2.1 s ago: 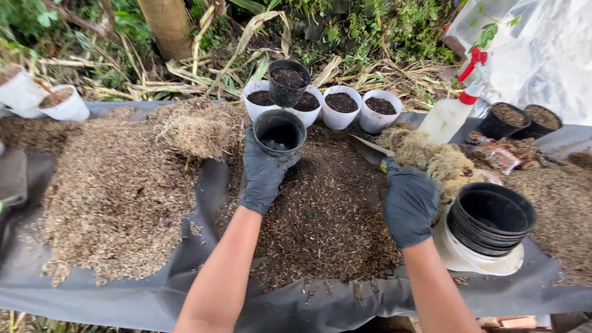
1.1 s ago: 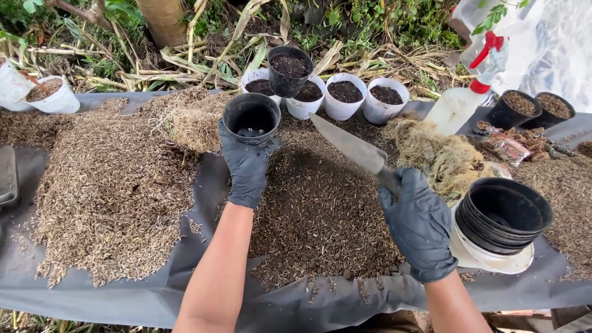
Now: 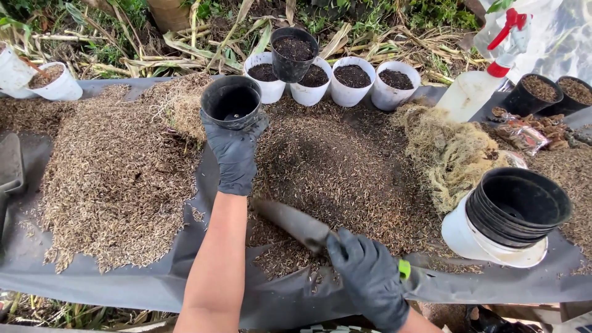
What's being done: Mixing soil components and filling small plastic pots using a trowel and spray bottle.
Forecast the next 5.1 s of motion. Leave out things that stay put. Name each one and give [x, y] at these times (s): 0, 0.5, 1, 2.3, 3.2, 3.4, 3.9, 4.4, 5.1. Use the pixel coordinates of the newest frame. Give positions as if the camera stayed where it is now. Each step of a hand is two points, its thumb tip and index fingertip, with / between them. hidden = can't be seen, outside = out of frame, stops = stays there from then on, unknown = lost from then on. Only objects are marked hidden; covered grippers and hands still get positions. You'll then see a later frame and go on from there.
empty black plastic pot: [231, 105] [236, 106] [230, 104] [263, 128] [251, 132] [248, 132] [255, 132] stops
metal trowel with green-accented handle: [313, 234] [340, 188] [330, 190] [413, 236] [368, 233] [365, 210] [376, 171] [434, 220] [437, 258]
left hand: [204, 106]/[231, 93] [269, 124]/[219, 98] [219, 109]/[216, 95] [238, 120]/[276, 116] [225, 128]/[253, 117] [239, 134]/[241, 119] [220, 130]/[244, 127] [240, 133]/[252, 121] [227, 134]/[253, 125]
right hand: [350, 235]/[332, 227] [370, 207]/[363, 196] [352, 223]/[362, 216] [425, 269]/[421, 248] [380, 239]/[382, 244] [376, 223]/[381, 219] [380, 188]/[390, 193] [424, 254]/[422, 255] [439, 300]/[432, 279]

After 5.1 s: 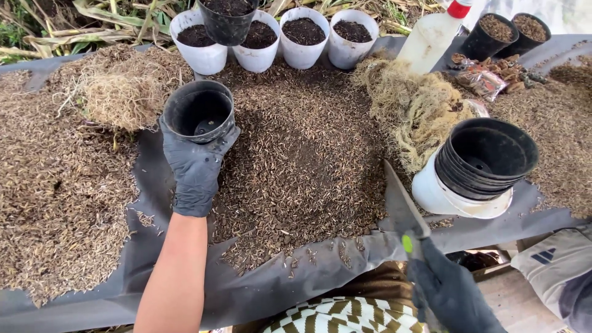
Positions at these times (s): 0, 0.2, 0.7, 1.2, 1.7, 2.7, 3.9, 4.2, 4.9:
empty black plastic pot: [200, 114] [201, 112] [195, 112] [202, 114] [198, 113] [199, 110] [218, 92] [239, 86] [203, 91]
metal trowel with green-accented handle: [410, 220] [388, 216] [370, 144] [372, 163] [349, 82] [314, 69] [317, 75] [322, 81] [338, 114]
left hand: [161, 116]/[194, 101] [167, 113]/[188, 98] [196, 120]/[178, 98] [192, 119]/[178, 102] [154, 111]/[190, 106] [153, 111]/[184, 102] [174, 72]/[206, 64] [191, 63]/[226, 56] [172, 89]/[194, 78]
right hand: [415, 262]/[406, 241] [388, 236]/[372, 236] [366, 186]/[366, 148] [362, 210]/[379, 172] [364, 114]/[370, 102] [327, 79]/[326, 79] [330, 92]/[330, 79] [331, 96]/[330, 86] [366, 143]/[363, 131]

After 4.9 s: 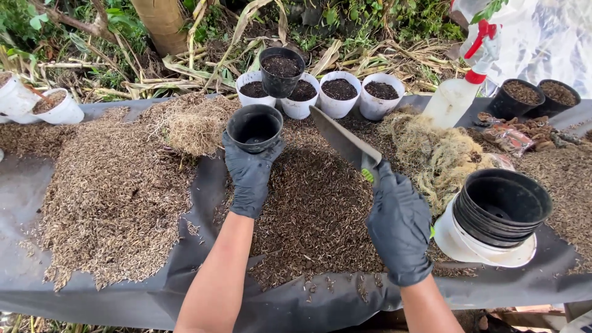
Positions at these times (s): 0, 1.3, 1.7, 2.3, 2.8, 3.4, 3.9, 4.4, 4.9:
empty black plastic pot: [254, 130] [261, 154] [265, 157] [247, 148] [254, 152] [249, 151] [241, 149] [253, 151] [252, 150]
metal trowel with green-accented handle: [361, 154] [394, 191] [389, 188] [348, 183] [378, 228] [393, 227] [357, 226] [400, 183] [385, 161]
left hand: [233, 128]/[249, 120] [230, 147]/[266, 143] [237, 144]/[267, 141] [213, 145]/[240, 142] [228, 151]/[248, 139] [221, 150]/[249, 138] [219, 148]/[240, 136] [281, 161]/[246, 138] [276, 155]/[232, 138]
right hand: [385, 180]/[382, 170] [411, 218]/[421, 204] [407, 230]/[419, 225] [373, 201]/[384, 184] [401, 252]/[407, 227] [420, 247]/[415, 221] [382, 242]/[386, 215] [406, 209]/[424, 200] [391, 199]/[408, 178]

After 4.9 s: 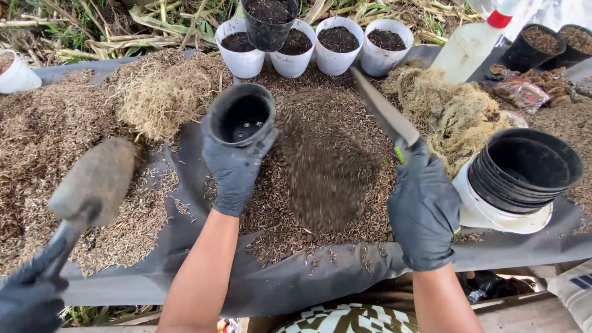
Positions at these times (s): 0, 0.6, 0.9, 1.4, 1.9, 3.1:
empty black plastic pot: [241, 117] [259, 116] [293, 101] [264, 86] [314, 73] [273, 82]
metal trowel with green-accented handle: [396, 125] [391, 135] [380, 122] [391, 113] [381, 107] [379, 114]
left hand: [270, 122]/[217, 104] [285, 122]/[236, 103] [310, 111]/[255, 92] [295, 86]/[250, 72] [332, 95]/[305, 51] [235, 84]/[260, 75]
right hand: [402, 168]/[421, 144] [392, 166]/[397, 165] [387, 157]/[387, 159] [405, 144]/[413, 147] [385, 130]/[388, 145] [411, 155]/[425, 136]

